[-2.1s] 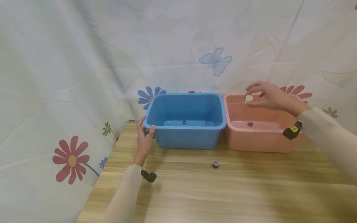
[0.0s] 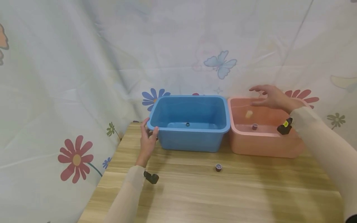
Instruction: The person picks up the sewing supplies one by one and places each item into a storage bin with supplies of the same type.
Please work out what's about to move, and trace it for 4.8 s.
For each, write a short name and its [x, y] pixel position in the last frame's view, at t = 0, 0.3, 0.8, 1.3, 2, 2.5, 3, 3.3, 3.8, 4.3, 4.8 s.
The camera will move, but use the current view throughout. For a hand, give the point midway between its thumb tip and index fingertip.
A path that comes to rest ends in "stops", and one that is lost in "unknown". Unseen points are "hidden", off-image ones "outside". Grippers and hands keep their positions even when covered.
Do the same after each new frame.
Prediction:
right hand: [245, 99] [244, 98] [244, 99] [243, 104] [239, 118] [231, 138] [220, 156] [216, 161] [216, 163] [215, 165] [214, 166]

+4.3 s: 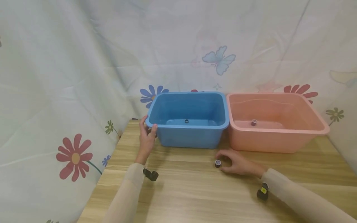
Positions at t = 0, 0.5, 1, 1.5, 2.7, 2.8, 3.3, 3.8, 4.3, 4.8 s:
dark purple thread spool: [218, 164] [218, 164] [219, 164] [219, 164] [223, 159] [224, 158] [229, 149] [232, 139] [238, 124] [245, 113]
right hand: [214, 162] [213, 163] [214, 163] [214, 164] [219, 158] [219, 157] [224, 148] [226, 140] [235, 124] unknown

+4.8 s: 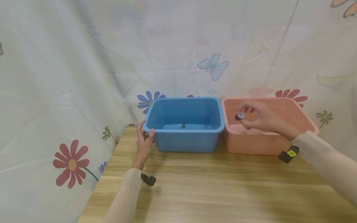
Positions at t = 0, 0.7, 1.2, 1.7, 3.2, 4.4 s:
dark purple thread spool: [239, 116] [246, 104] [251, 96] [256, 94] [262, 127] [262, 127]

